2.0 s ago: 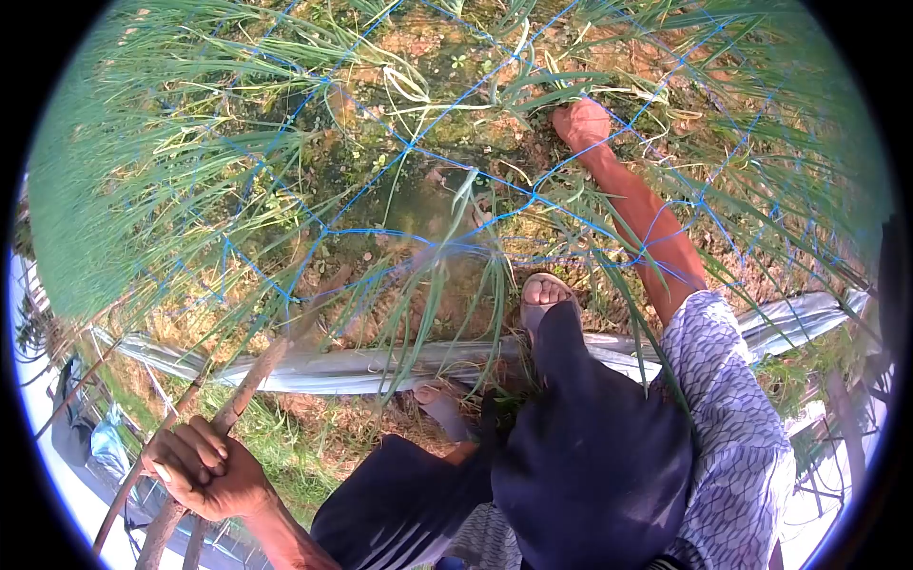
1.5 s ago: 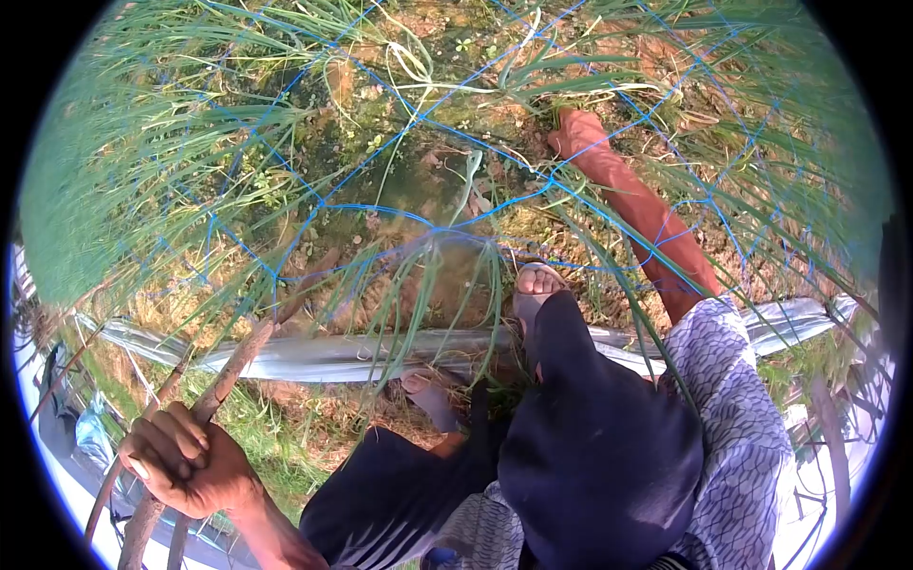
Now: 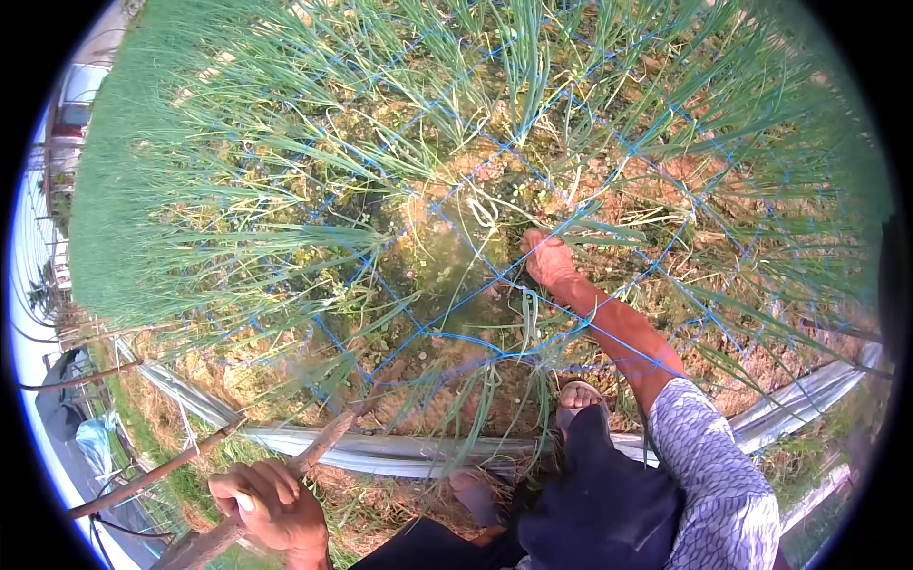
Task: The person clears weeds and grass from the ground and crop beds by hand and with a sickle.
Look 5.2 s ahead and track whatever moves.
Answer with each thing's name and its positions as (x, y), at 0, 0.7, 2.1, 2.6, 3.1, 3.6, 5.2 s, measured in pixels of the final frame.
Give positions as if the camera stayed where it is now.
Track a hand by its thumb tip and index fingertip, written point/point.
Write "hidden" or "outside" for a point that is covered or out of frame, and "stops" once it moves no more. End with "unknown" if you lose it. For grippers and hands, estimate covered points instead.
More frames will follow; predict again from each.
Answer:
bunch of pulled green weeds: hidden hidden (539, 157) (464, 164) hidden hidden hidden
left hand: (245, 497)/(245, 495) (254, 504)/(257, 497) (273, 515)/(262, 497) (264, 504)/(261, 497) (290, 477)/(297, 482) (296, 489)/(300, 491) unknown
right hand: (527, 247)/(530, 247) (587, 310)/(588, 310) (560, 167)/(552, 169) (495, 179)/(496, 170) (479, 132)/(487, 141) (489, 144)/(496, 148) unknown

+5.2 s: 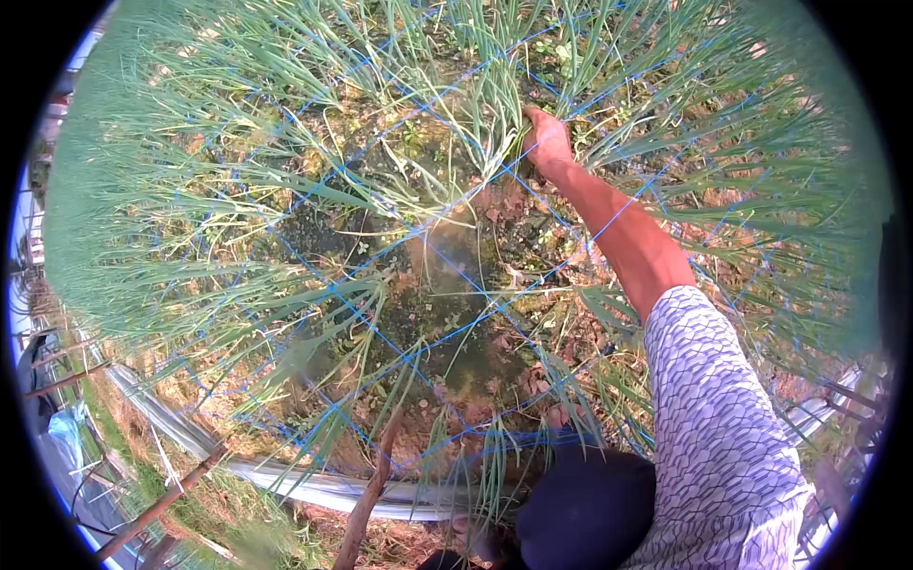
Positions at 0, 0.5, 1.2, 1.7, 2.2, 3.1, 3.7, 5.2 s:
bunch of pulled green weeds: hidden hidden hidden (553, 185) (539, 542) (463, 456) (429, 410) hidden

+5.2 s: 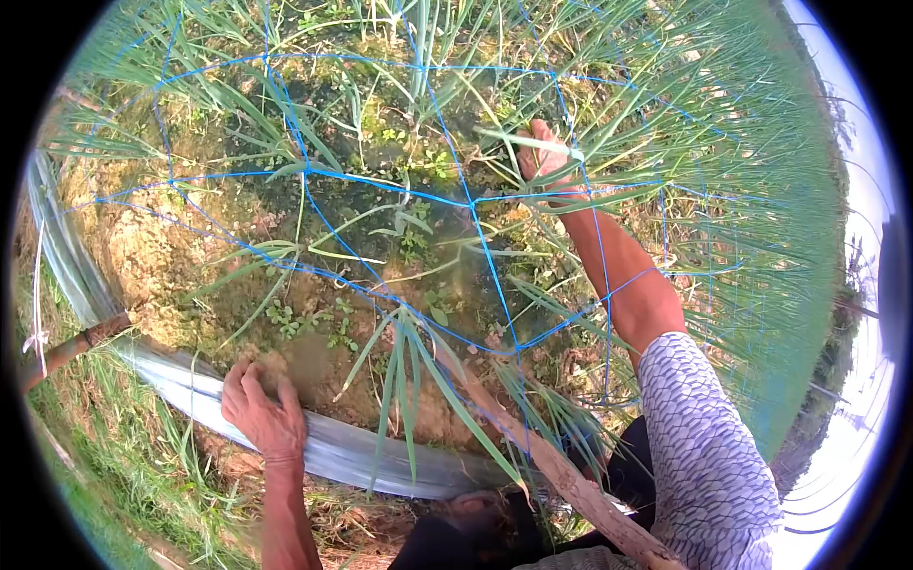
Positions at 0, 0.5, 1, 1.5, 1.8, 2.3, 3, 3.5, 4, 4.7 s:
bunch of pulled green weeds: hidden (516, 111) (525, 135) (501, 211) (474, 165) (466, 194) (421, 172) (411, 210) (413, 231) (398, 156)
right hand: (531, 127)/(526, 131) (509, 107)/(514, 101) (526, 128)/(524, 131) (498, 223)/(499, 216) (455, 170)/(476, 179) (462, 200)/(468, 200) (434, 179)/(432, 171) (416, 229)/(414, 220) (437, 260)/(427, 242) (418, 181)/(408, 173)

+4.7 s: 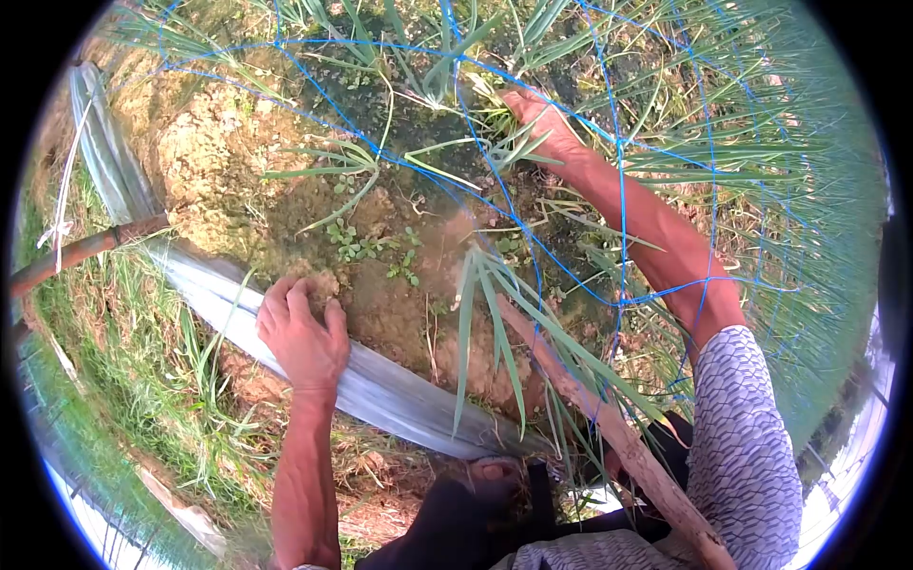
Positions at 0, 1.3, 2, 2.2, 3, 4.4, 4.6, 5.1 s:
bunch of pulled green weeds: (494, 100) (467, 286) (407, 285) (382, 297) (448, 324) hidden hidden hidden
left hand: (331, 307)/(310, 287) (326, 305)/(305, 286) (328, 310)/(306, 288) (326, 309)/(304, 286) (324, 310)/(301, 288) (222, 285)/(196, 261) (220, 266)/(198, 244) (214, 268)/(197, 246)
right hand: (509, 128)/(501, 118) (494, 299)/(471, 284) (427, 294)/(409, 278) (393, 295)/(379, 279) (465, 320)/(461, 314) (666, 523)/(668, 509) (506, 484)/(495, 457) (396, 136)/(406, 115)

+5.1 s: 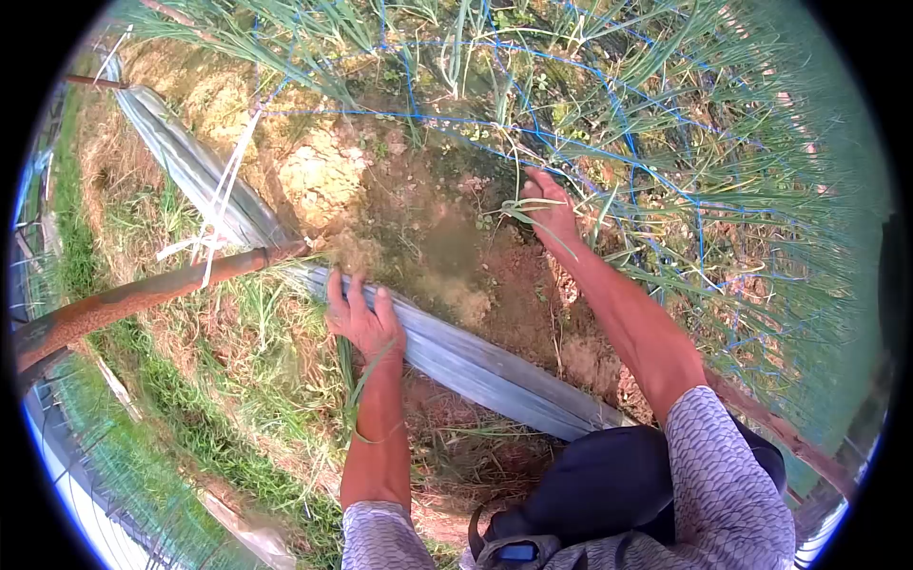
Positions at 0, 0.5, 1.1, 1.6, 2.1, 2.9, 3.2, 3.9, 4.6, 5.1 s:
tuft of long grass with pale stems: (525, 121) (505, 115) (510, 132) (502, 162) (456, 206) (447, 215) (500, 319) hidden hidden hidden
left hand: (381, 291)/(360, 271) (381, 290)/(362, 274) (381, 289)/(362, 273) (383, 288)/(362, 274) (382, 290)/(361, 273) (383, 294)/(362, 276) (388, 297)/(368, 278) (393, 306)/(373, 287) (370, 278)/(352, 263) (368, 267)/(357, 254)
right hand: (531, 186)/(533, 168) (501, 137)/(507, 129) (515, 130)/(517, 141) (498, 172)/(502, 173) (475, 223)/(480, 213) (454, 239)/(458, 246) (509, 328)/(517, 325) (733, 442)/(735, 433) (699, 534)/(700, 527) (657, 550)/(657, 545)

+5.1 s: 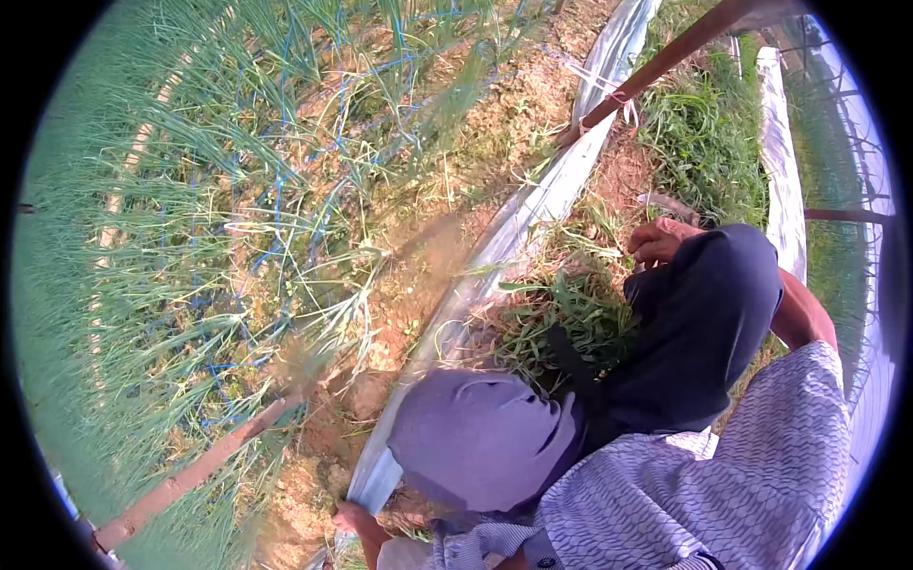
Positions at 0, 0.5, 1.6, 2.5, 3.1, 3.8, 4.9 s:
left hand: (340, 508)/(334, 513) (425, 368)/(413, 357) (475, 171)/(461, 166) (451, 148)/(446, 156) (487, 130)/(474, 133) (517, 123)/(509, 125) (597, 253)/(588, 235)
right hand: (643, 258)/(636, 252) (673, 277)/(667, 274) (665, 293)/(661, 290) (666, 292)/(660, 288) (662, 294)/(657, 291) (664, 295)/(659, 294) (685, 253)/(692, 246)

